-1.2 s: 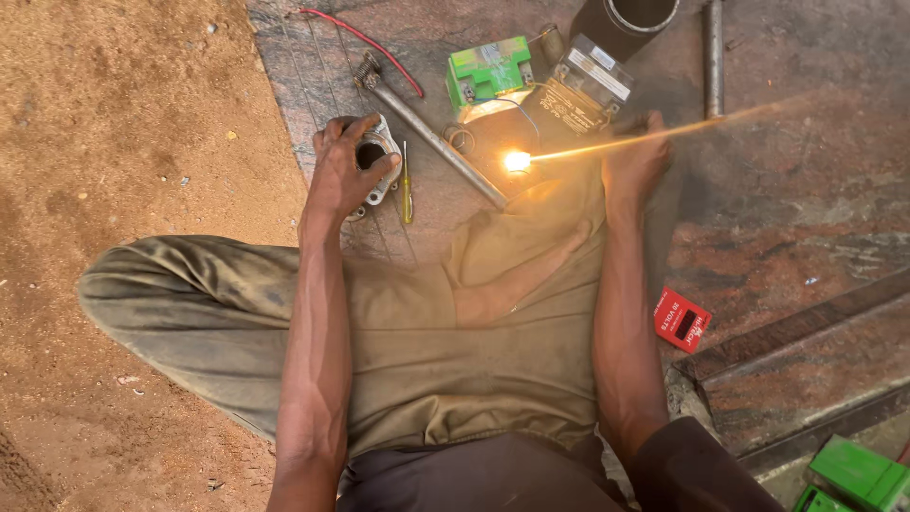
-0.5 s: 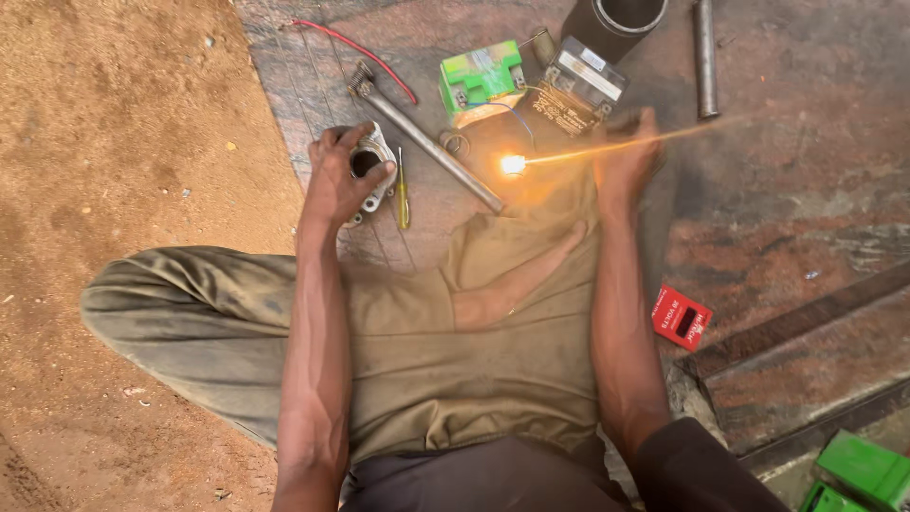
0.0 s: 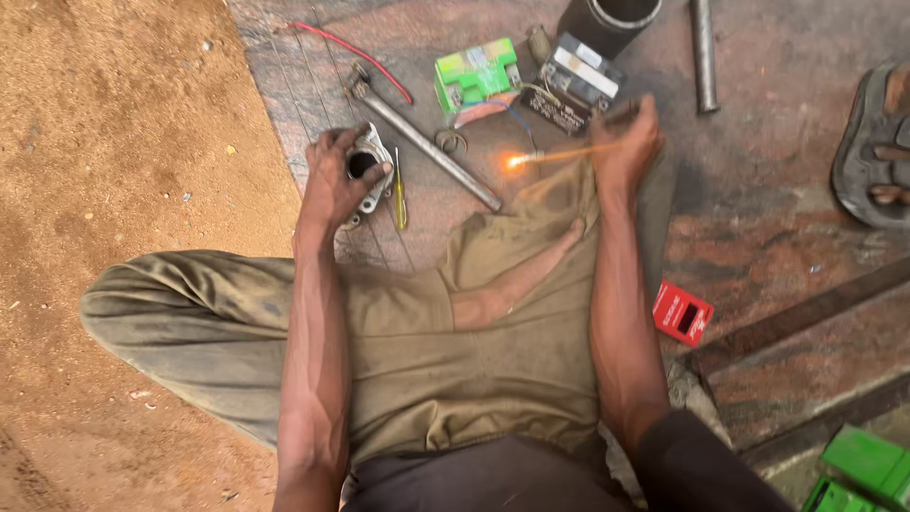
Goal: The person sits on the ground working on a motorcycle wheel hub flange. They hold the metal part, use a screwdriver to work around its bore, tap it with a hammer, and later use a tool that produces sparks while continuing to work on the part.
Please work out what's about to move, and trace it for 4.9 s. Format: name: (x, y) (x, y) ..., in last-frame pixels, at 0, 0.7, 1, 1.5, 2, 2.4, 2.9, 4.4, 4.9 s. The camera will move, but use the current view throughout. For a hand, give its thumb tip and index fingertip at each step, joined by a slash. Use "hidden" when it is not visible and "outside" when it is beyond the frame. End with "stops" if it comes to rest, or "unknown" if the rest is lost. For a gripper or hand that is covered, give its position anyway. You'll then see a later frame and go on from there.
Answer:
red hacksaw blade: hidden (657, 69) (657, 69) (657, 69) (645, 65) (642, 86) (665, 62) (381, 163) (389, 170)
thin orange wire: (566, 151) (565, 152) (565, 155) (564, 161) (564, 166) stops
left hand: (388, 174)/(364, 127) (392, 183)/(365, 128) (393, 184)/(364, 129) (391, 182)/(364, 128) (413, 178)/(392, 122) (528, 182)/(535, 141) (520, 206)/(541, 167) (398, 219)/(346, 141) (394, 218)/(338, 137)
right hand: (596, 118)/(620, 115) (589, 130)/(609, 122) (582, 137)/(601, 129) (610, 130)/(629, 131) (644, 75)/(659, 43) (634, 90)/(668, 58) (669, 69)/(676, 55) (393, 190)/(388, 172) (403, 200)/(399, 182)

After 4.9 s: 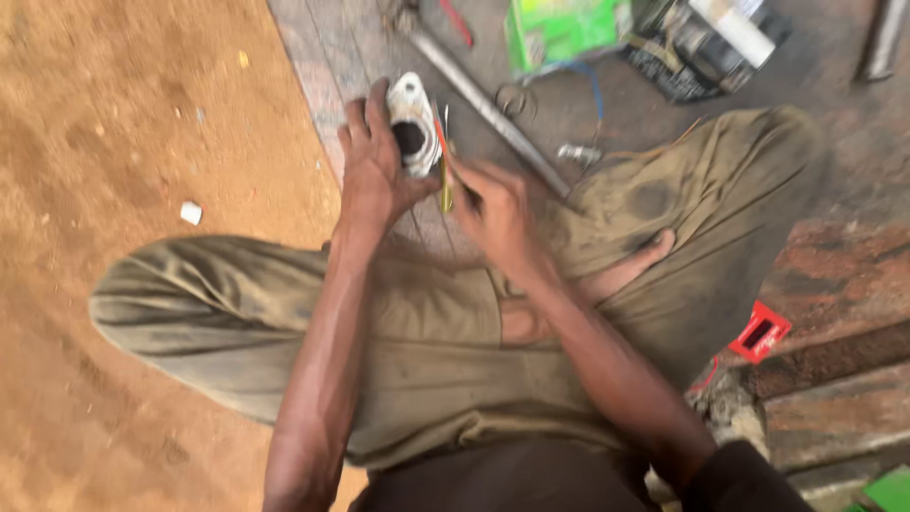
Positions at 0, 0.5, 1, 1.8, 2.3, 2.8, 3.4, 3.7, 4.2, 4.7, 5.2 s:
red hacksaw blade: (441, 137) (446, 125) (449, 151) (452, 154) (448, 150) (452, 146) (458, 147) (447, 146) (448, 141) (449, 138) (444, 128)
left hand: (439, 183)/(377, 80) (433, 205)/(390, 74) (434, 204)/(386, 70) (434, 213)/(395, 65) (432, 203)/(392, 77) (435, 190)/(382, 71) (427, 183)/(390, 65) (430, 183)/(402, 79) (430, 185)/(405, 76) (443, 194)/(386, 73) (441, 188)/(397, 87)
right hand: (454, 173)/(451, 150) (457, 158)/(456, 130) (454, 173)/(460, 150) (466, 190)/(463, 158) (458, 178)/(455, 157) (470, 193)/(464, 163) (478, 193)/(478, 142) (462, 186)/(452, 150) (464, 171)/(456, 138) (471, 166)/(465, 138) (473, 150)/(453, 116)

